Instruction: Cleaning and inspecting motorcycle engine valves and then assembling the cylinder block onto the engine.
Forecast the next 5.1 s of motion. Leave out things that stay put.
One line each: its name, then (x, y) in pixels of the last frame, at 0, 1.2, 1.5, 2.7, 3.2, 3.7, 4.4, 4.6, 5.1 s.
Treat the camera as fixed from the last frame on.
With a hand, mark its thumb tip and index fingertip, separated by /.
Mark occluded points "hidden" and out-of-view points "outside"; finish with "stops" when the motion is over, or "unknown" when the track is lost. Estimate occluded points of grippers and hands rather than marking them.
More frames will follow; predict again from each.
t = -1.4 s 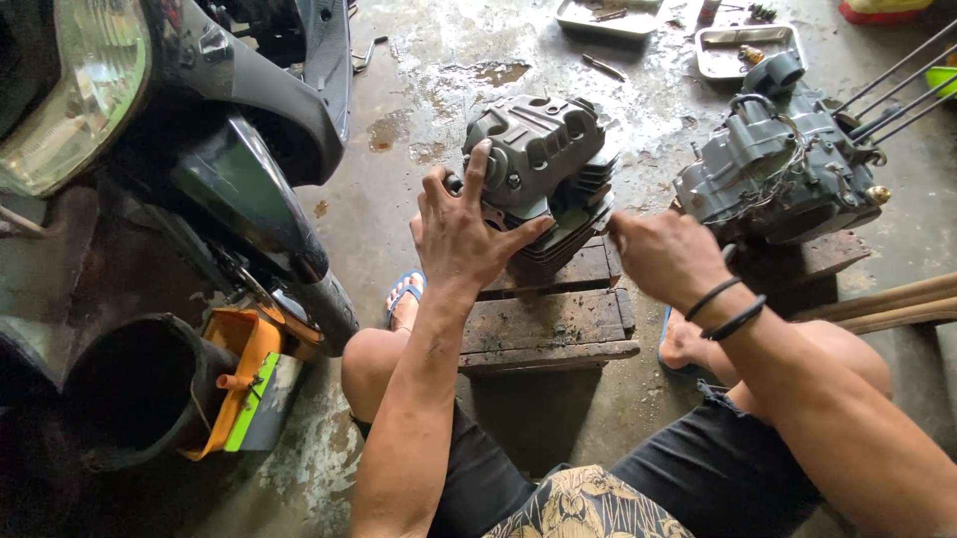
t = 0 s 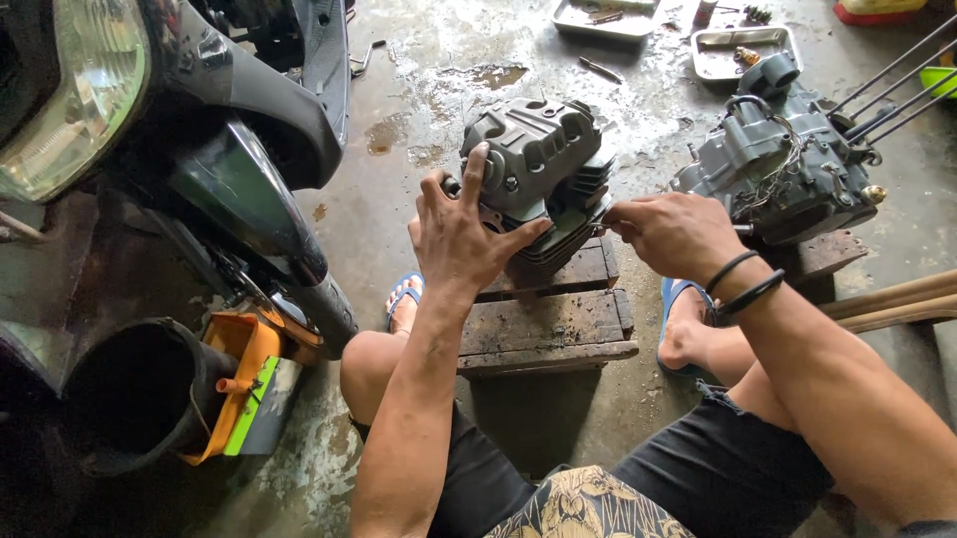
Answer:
grey metal cylinder head: (529, 163) (529, 161) (529, 162) (505, 114) stops
T-handle socket wrench: (603, 224) (636, 247) (636, 241) hidden (646, 163) (647, 171) (648, 179) (648, 181) (682, 131)
right hand: (625, 223)/(611, 224) (641, 239)/(629, 254) (641, 235)/(631, 256) (669, 170)/(658, 169) (666, 175)/(658, 174) (682, 197)/(670, 188) (666, 163)/(666, 159) (657, 188)/(658, 186) (679, 139)/(685, 137)

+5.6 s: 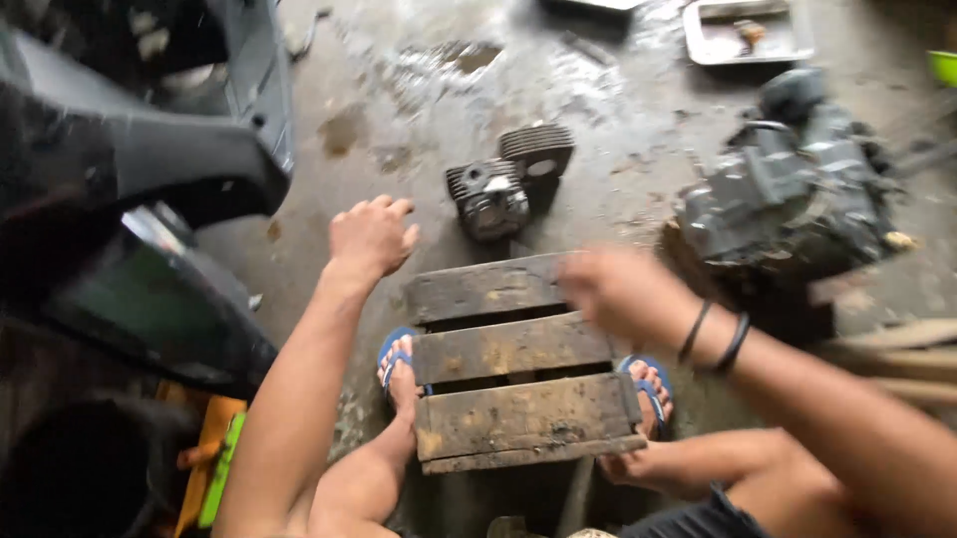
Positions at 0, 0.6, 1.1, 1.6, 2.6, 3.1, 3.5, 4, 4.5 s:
grey metal cylinder head: (487, 200) (475, 166) (484, 166) (490, 167) (464, 135) (434, 319) (469, 339) (492, 349) (466, 356)
finned cylinder block: (537, 154) (519, 145) (517, 149) (526, 154) (543, 96) (597, 191) (598, 189) (579, 187) (548, 204)
T-handle socket wrench: (620, 272) (543, 385) stops
left hand: (414, 229)/(411, 214) (479, 229)/(466, 159) (487, 218)/(480, 153) (498, 223)/(483, 171) (484, 195)/(464, 130) (495, 335)/(461, 278) (513, 346)/(467, 275) (496, 352)/(457, 254) (478, 359)/(430, 276)
right hand: (584, 288)/(565, 279) (544, 190)/(537, 139) (534, 173)/(527, 135) (540, 184)/(536, 135) (550, 143)/(548, 76) (601, 249)/(606, 137) (598, 254)/(599, 152) (570, 260)/(571, 140) (551, 278)/(539, 147)

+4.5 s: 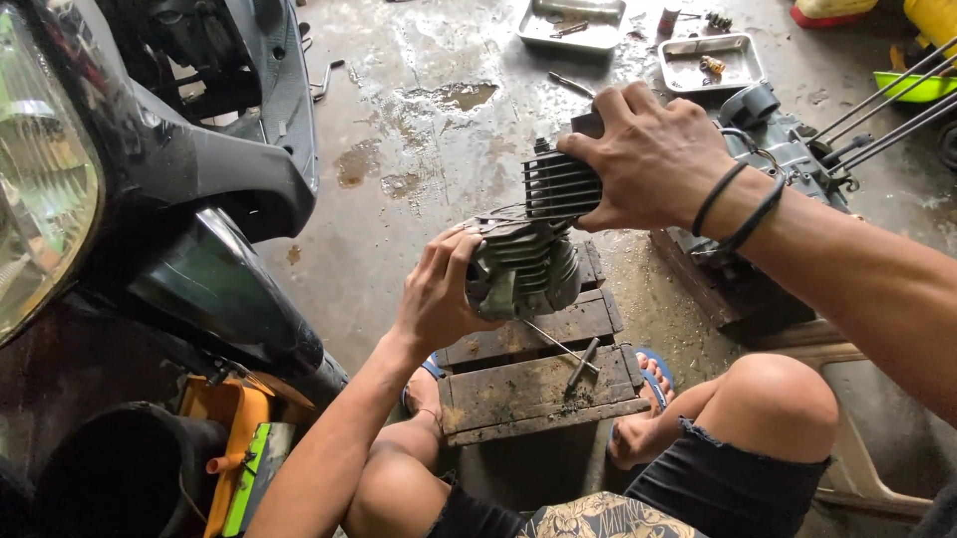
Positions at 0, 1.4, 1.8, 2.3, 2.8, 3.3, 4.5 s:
grey metal cylinder head: (523, 266) (542, 272) (572, 276) (586, 280) (589, 289) (593, 295) (585, 288)
finned cylinder block: (568, 179) (633, 194) (655, 196) (668, 211) (672, 219) (674, 222) (677, 227)
left hand: (514, 312)/(478, 239) (520, 336)/(494, 266) (573, 358)/(542, 280) (579, 343)/(545, 259) (597, 329)/(559, 273) (579, 287)/(561, 278) (597, 324)/(571, 303)
right hand: (573, 235)/(560, 138) (655, 252)/(629, 174) (677, 242)/(665, 183) (675, 267)/(679, 205) (672, 276)/(676, 213) (673, 261)/(678, 216) (702, 251)/(719, 181)

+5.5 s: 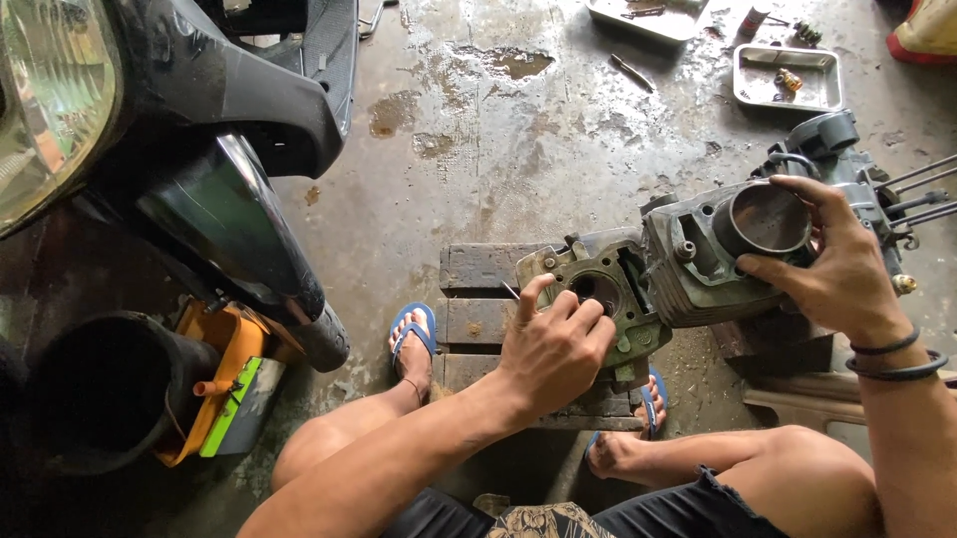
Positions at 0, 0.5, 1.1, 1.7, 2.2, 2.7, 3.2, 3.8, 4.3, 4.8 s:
grey metal cylinder head: (598, 299) (595, 299) (589, 300) (584, 302) (579, 298) (565, 292) (566, 298) (565, 295) (562, 292) (555, 290)
finned cylinder block: (724, 251) (720, 252) (734, 264) (732, 300) (714, 323) (679, 327) (671, 325) (674, 332) (669, 329) (656, 329)
left hand: (601, 323)/(589, 336) (609, 331)/(604, 327) (582, 358)/(594, 339) (592, 377)/(591, 336) (582, 374)/(575, 338) (582, 377)/(576, 336) (549, 378)/(567, 286) (569, 387)/(566, 305) (568, 375)/(567, 320) (566, 366)/(567, 322)
right hand: (745, 264)/(779, 178) (761, 263)/(773, 174) (809, 260)/(786, 203) (798, 324)/(816, 261) (773, 367)/(806, 278) (719, 390)/(750, 294) (727, 402)/(734, 292) (721, 425)/(723, 293) (704, 415)/(719, 288) (678, 411)/(708, 286)

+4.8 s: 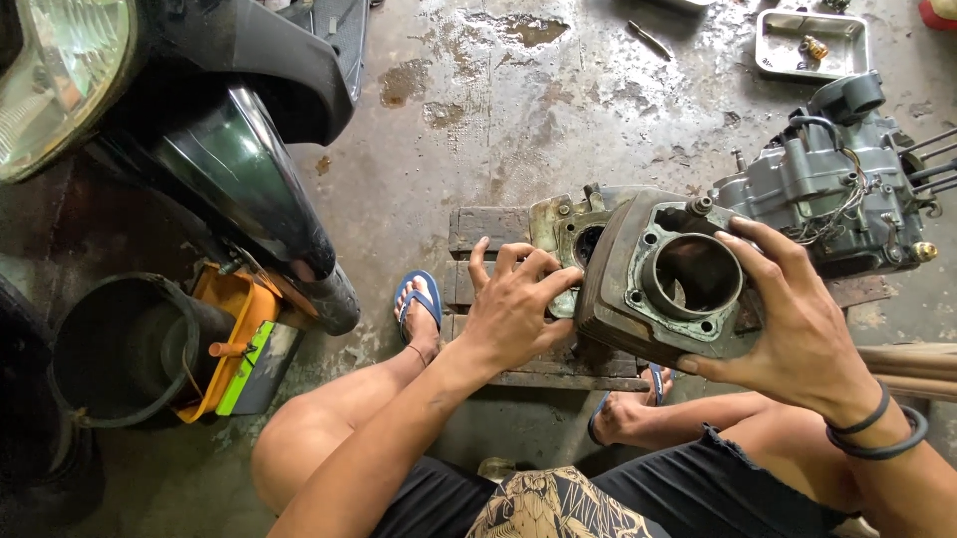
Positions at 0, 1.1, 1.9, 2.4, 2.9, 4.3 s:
left hand: (575, 323)/(577, 279) (564, 327)/(565, 284) (560, 260)/(566, 214) (561, 258)/(566, 215) (561, 261)/(565, 218) (560, 266)/(564, 220)
right hand: (686, 363)/(722, 234) (699, 370)/(705, 236) (686, 377)/(708, 258) (672, 381)/(720, 247) (662, 365)/(712, 260) (758, 259)/(786, 223)

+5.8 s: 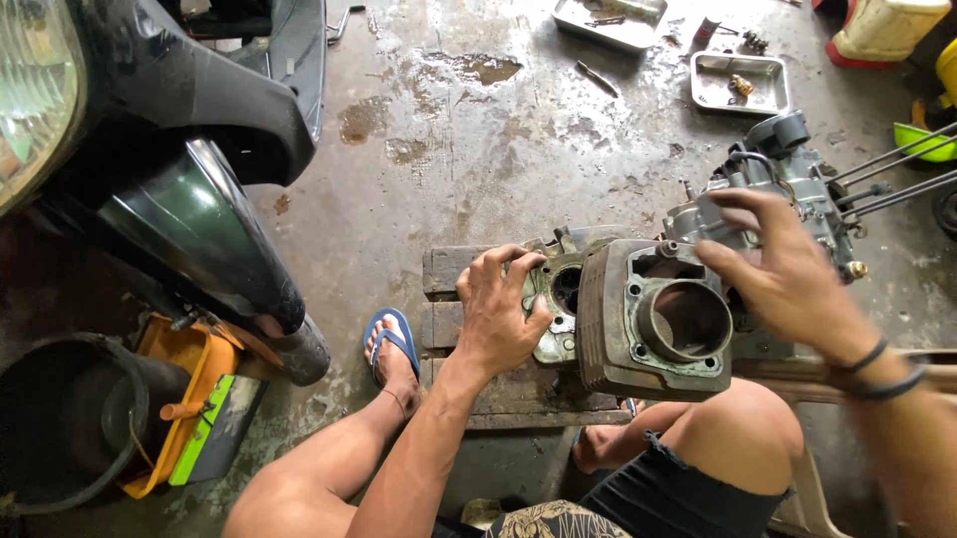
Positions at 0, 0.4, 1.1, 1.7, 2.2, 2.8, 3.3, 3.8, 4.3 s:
grey metal cylinder head: (556, 296) (590, 332) stops
left hand: (541, 306)/(540, 261) (629, 266)/(634, 242) (671, 239)/(674, 241) (681, 241)/(671, 237) (697, 246)/(650, 248) (697, 243)/(650, 257) (692, 242)/(655, 253) (673, 240)/(653, 246) (689, 236)/(664, 244)
right hand: (705, 252)/(712, 208) (700, 279)/(692, 252) (707, 280)/(690, 258) (724, 240)/(653, 270) (712, 242)/(652, 276) (711, 245)/(651, 274) (716, 248)/(651, 275) (712, 247)/(648, 277) (712, 241)/(649, 272)

